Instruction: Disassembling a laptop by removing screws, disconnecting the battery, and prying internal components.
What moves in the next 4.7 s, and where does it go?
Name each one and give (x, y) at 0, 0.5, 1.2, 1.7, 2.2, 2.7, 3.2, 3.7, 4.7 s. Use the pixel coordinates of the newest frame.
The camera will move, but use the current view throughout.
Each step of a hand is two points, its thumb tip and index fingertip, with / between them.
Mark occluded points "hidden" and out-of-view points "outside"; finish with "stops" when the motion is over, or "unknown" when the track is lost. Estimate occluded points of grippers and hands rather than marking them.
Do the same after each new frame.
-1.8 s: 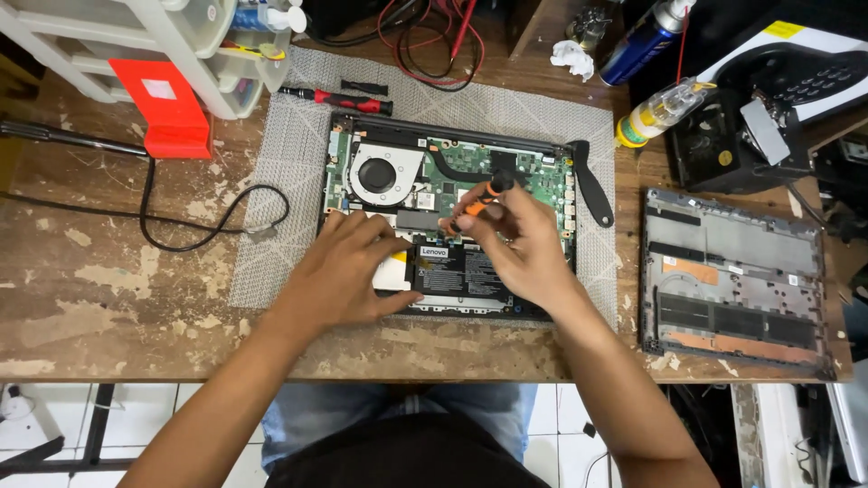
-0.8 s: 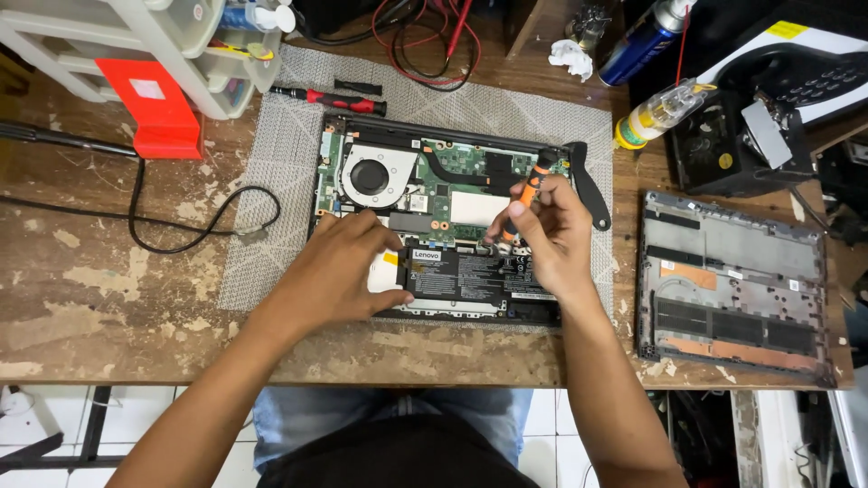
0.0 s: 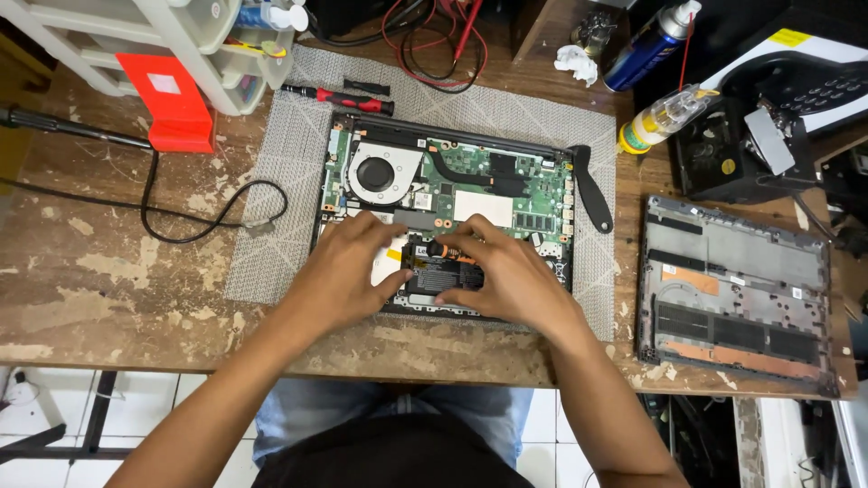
orange and black screwdriver: (454, 253) (454, 254) (449, 263) (437, 263) (417, 259) (405, 244) (427, 232) (450, 238) (534, 259)
black Lenovo laptop battery: (467, 278) (467, 278) (467, 278) (467, 278) (467, 278) (467, 278) (467, 278) (467, 278) (487, 280)
left hand: (398, 274)/(403, 239) (400, 276)/(401, 246) (401, 255)/(398, 251) (393, 251)/(397, 252) (379, 261)/(389, 248) (373, 265)/(378, 240) (412, 271)/(402, 258) (408, 265)/(409, 264) (422, 302)/(427, 229)
right hand: (441, 304)/(440, 248) (438, 306)/(442, 252) (432, 296)/(438, 264) (421, 283)/(421, 261) (404, 286)/(405, 250) (399, 285)/(401, 240) (419, 250)/(405, 237) (437, 277)/(437, 262) (515, 311)/(524, 255)

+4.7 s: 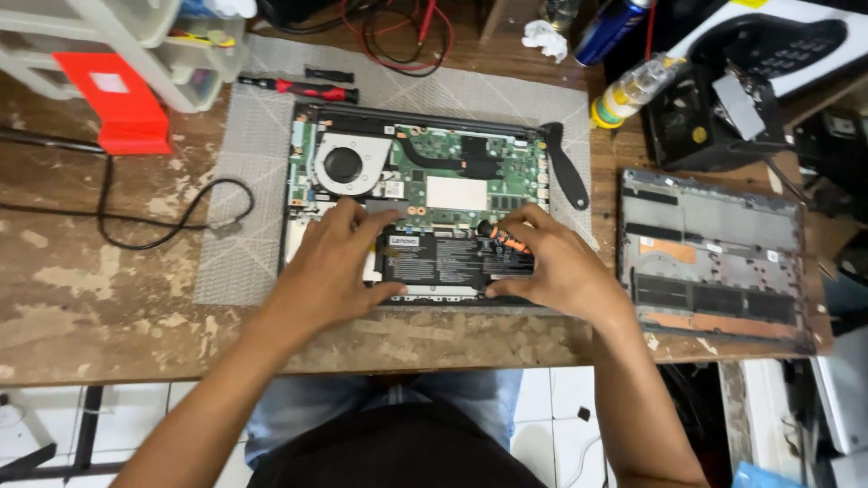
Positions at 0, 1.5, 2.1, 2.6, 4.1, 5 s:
orange and black screwdriver: (507, 240) (529, 242) (527, 244) (522, 245) (576, 169) (575, 177)
black Lenovo laptop battery: (456, 263) (469, 254) (476, 259) (476, 263) (473, 258) (473, 251)
left hand: (398, 292)/(397, 216) (416, 287)/(415, 235) (467, 315)/(451, 229) (461, 316)/(445, 233) (461, 296)/(445, 242) (465, 292)/(456, 243)
right hand: (492, 294)/(497, 236) (520, 287)/(512, 234) (519, 292)/(510, 236) (516, 296)/(510, 241) (566, 179)/(570, 161) (496, 252)/(478, 236)

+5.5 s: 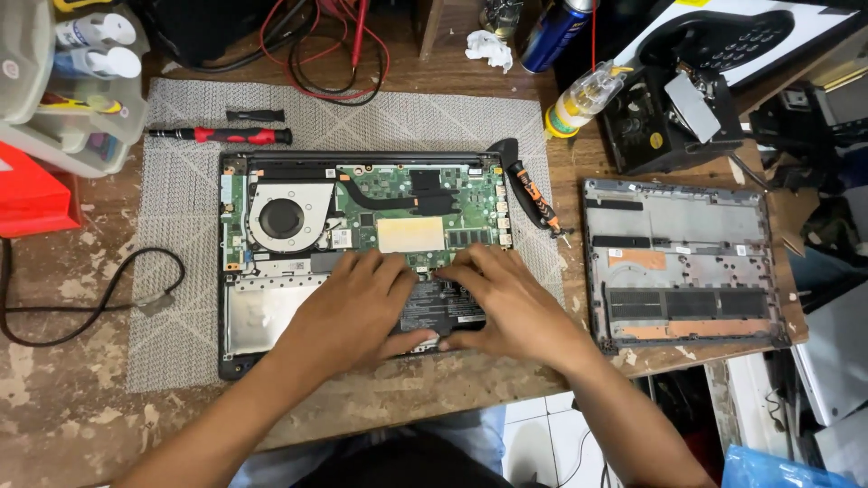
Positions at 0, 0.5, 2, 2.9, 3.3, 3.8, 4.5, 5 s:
left hand: (428, 334)/(410, 281) (418, 342)/(407, 280) (408, 359)/(405, 273) (413, 360)/(407, 280) (401, 336)/(410, 279) stops
right hand: (452, 345)/(442, 277) (457, 332)/(453, 261) (443, 337)/(435, 276) (442, 336)/(435, 279) (448, 337)/(438, 272) stops

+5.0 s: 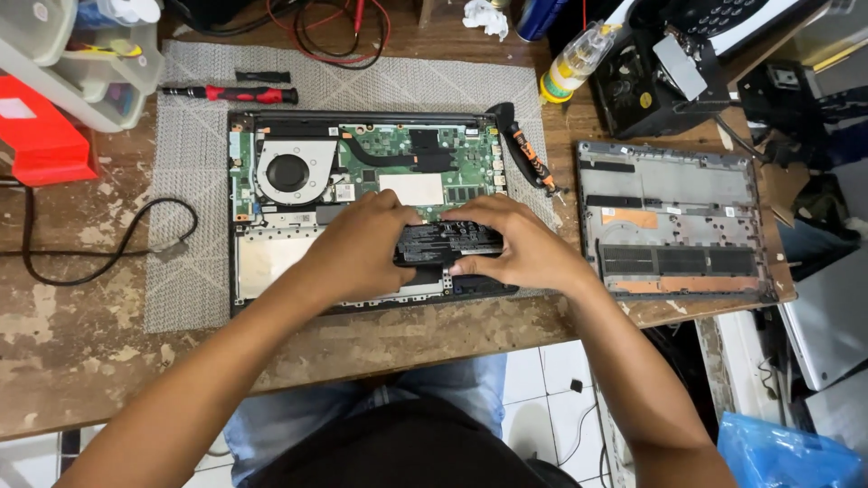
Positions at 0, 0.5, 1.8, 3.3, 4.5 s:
left hand: (407, 275)/(409, 225) (403, 263)/(410, 224) (430, 273)/(413, 233) (422, 243)/(424, 228) (410, 241)/(415, 204)
right hand: (450, 273)/(440, 217) (453, 258)/(441, 213) (449, 286)/(438, 223) (428, 260)/(433, 228) (425, 257)/(430, 229)

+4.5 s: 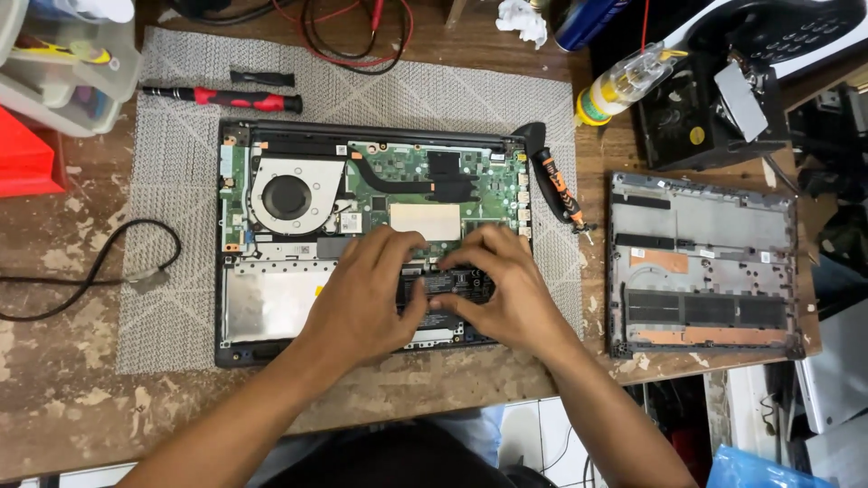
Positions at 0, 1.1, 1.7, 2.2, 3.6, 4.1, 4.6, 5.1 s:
left hand: (417, 284)/(427, 244) (406, 342)/(403, 276) (419, 320)/(400, 276) (417, 320)/(408, 272) (436, 312)/(430, 289) (412, 308)/(408, 308) (422, 316)/(421, 322) (412, 308)/(419, 304)
right hand: (433, 303)/(441, 271) (464, 328)/(451, 275) (476, 325)/(451, 265) (480, 312)/(461, 269) (478, 318)/(463, 286) (478, 323)/(465, 287) (480, 317)/(466, 282) (481, 314)/(465, 284)

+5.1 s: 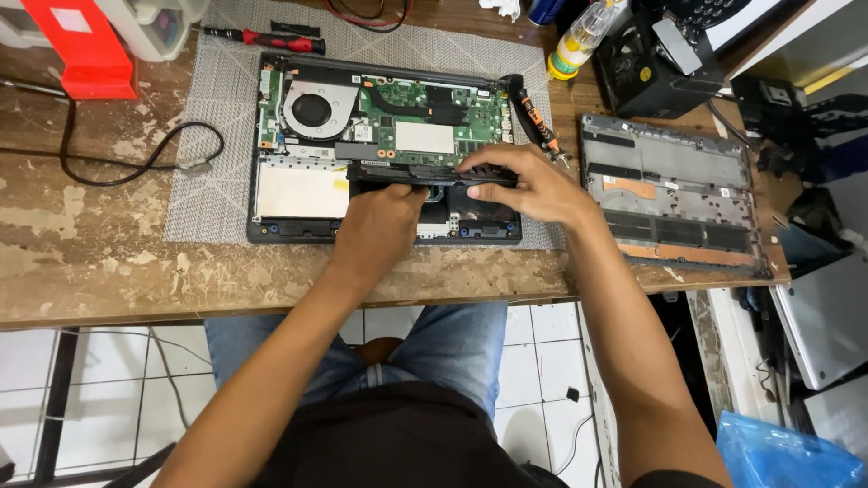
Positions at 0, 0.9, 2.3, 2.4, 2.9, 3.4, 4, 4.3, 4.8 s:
left hand: (414, 203)/(420, 205) (443, 195)/(430, 192) (441, 190)/(435, 198) (446, 192)/(429, 192) (441, 195)/(431, 196) (443, 196)/(435, 189) (436, 195)/(437, 203) stops

